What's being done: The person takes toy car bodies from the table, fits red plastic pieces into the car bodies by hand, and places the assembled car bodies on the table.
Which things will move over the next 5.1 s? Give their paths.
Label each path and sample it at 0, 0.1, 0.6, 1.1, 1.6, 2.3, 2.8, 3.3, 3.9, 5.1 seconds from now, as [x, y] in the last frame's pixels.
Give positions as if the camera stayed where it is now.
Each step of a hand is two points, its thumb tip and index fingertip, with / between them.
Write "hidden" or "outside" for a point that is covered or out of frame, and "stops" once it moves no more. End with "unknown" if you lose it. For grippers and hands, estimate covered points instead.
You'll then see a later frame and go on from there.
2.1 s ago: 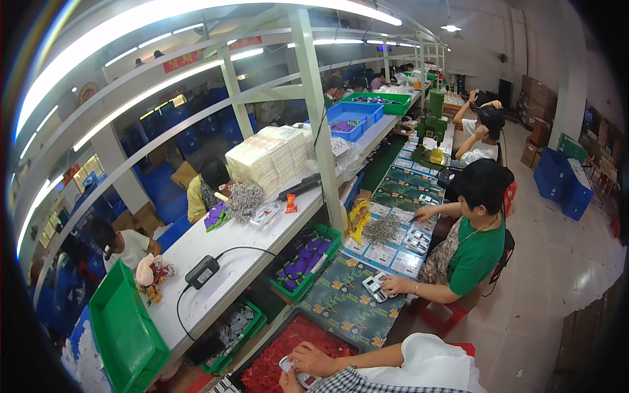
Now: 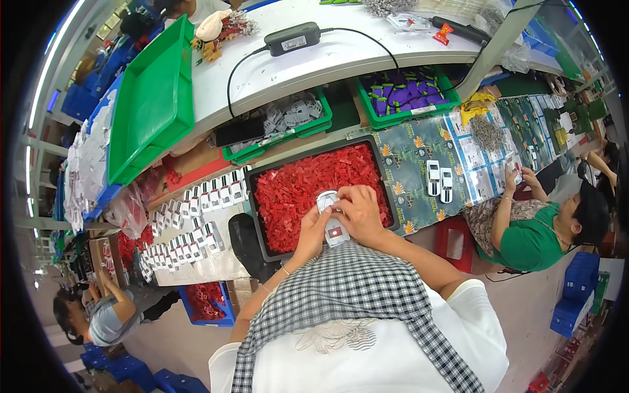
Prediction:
white toy car body: [332, 218] [329, 217] [332, 221] [329, 223] [333, 228] [278, 219] [220, 222] [211, 226] [204, 230] [204, 230]
white toy car body: [432, 178] [432, 178] [432, 178] [432, 178] [432, 178] [432, 178] [432, 178] [432, 178] [432, 178] [340, 223]
left hand: [325, 208]/[333, 206] [327, 207]/[333, 204] [332, 212]/[336, 209] [328, 215]/[333, 212] [330, 220]/[335, 216] [279, 212]/[282, 207] [233, 226]/[217, 222] [229, 229]/[217, 217] [233, 237]/[225, 229] [338, 224]/[342, 198]
right hand: [336, 215]/[337, 205] [336, 211]/[339, 192] [336, 212]/[335, 197] [333, 214]/[332, 198] [333, 221]/[333, 204] [333, 215]/[333, 206] [329, 220]/[328, 216] [325, 217]/[325, 214] [411, 190]/[414, 184] [341, 218]/[335, 211]

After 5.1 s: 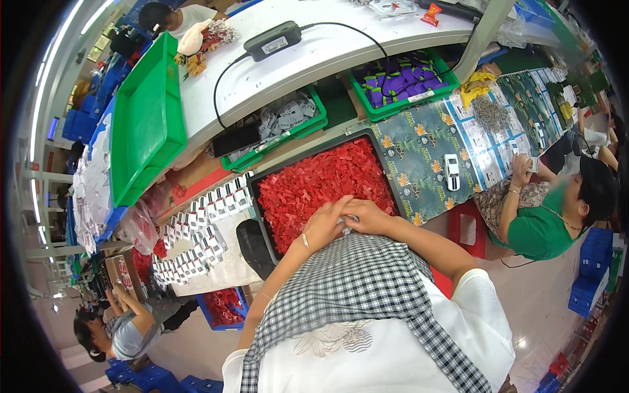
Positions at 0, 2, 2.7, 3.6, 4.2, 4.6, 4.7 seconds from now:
white toy car body: [346, 222] [318, 216] [321, 215] [325, 217] [328, 217] [322, 219] [277, 218]
left hand: [344, 223]/[346, 197] [310, 208]/[320, 207] [311, 205]/[323, 205] [325, 209]/[329, 204] [329, 210]/[331, 207] [322, 213]/[323, 208] [279, 212]/[280, 209]
right hand: [346, 217]/[339, 210] [329, 225]/[325, 221] [323, 223]/[318, 213] [333, 211]/[332, 197] [331, 210]/[334, 198] [329, 210]/[331, 199] [339, 207]/[339, 195]

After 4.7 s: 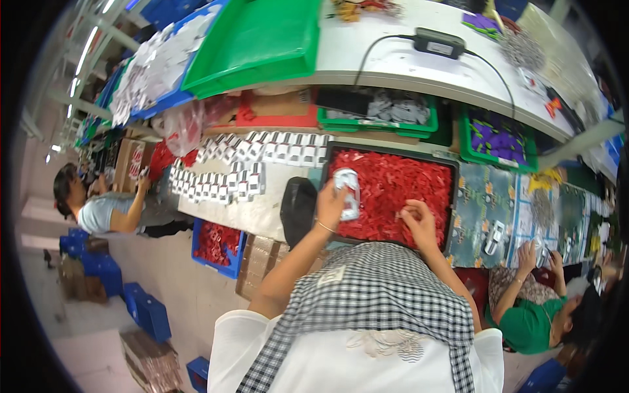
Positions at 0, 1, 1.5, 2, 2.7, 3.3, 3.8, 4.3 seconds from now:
white toy car body: [346, 194] [264, 184] stops
white toy car body: [494, 238] [494, 238] [492, 237] [481, 220] [374, 221] [375, 217] [380, 216] [398, 214]
left hand: [345, 189]/[346, 186] [266, 190]/[259, 175] [308, 198]/[307, 186] [398, 212]/[403, 194] [371, 220]/[367, 217] [379, 207]/[379, 212] [377, 207]/[381, 208] [389, 199]/[395, 209]
right hand: [402, 213]/[406, 204] [436, 233]/[437, 230] [475, 251]/[492, 247] [475, 241]/[478, 235] [416, 208]/[416, 200] [420, 207]/[420, 203] [413, 212]/[411, 205] [396, 214]/[397, 210]

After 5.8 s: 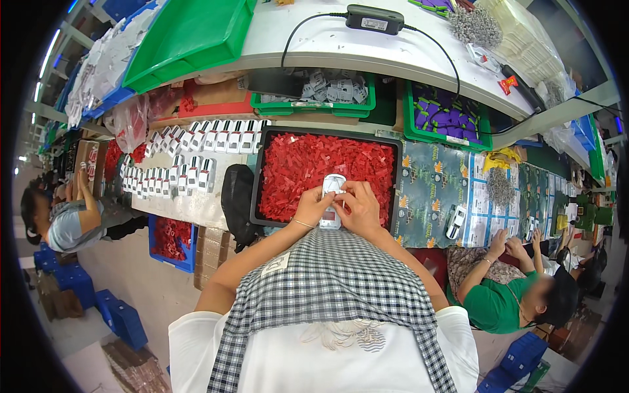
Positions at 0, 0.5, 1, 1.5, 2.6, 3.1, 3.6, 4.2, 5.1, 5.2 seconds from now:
white toy car body: [332, 200] [334, 200] [337, 202] [334, 203] [224, 171] [213, 166] [209, 172] stops
white toy car body: [455, 222] [455, 222] [455, 222] [455, 222] [455, 222] [455, 222] [439, 215] [408, 203] [413, 207] [413, 206]
white toy car body: hidden hidden hidden [453, 224] [453, 224] [453, 224] [453, 224] [423, 200] [430, 202] [430, 202]
left hand: [333, 195]/[337, 193] [335, 194]/[338, 194] [339, 198]/[340, 198] [337, 198]/[340, 198] [234, 176]/[226, 166] [224, 173]/[217, 163] [233, 185]/[234, 178] [305, 210]/[306, 187] [321, 201]/[322, 184] [318, 201]/[318, 185]
right hand: [338, 205]/[340, 198] [339, 198]/[343, 190] [342, 196]/[347, 177] [342, 196]/[345, 180] [333, 191]/[334, 186] [348, 195]/[349, 191] [428, 216]/[442, 211] [398, 219]/[415, 204] [399, 217]/[415, 211] [400, 216]/[416, 211]

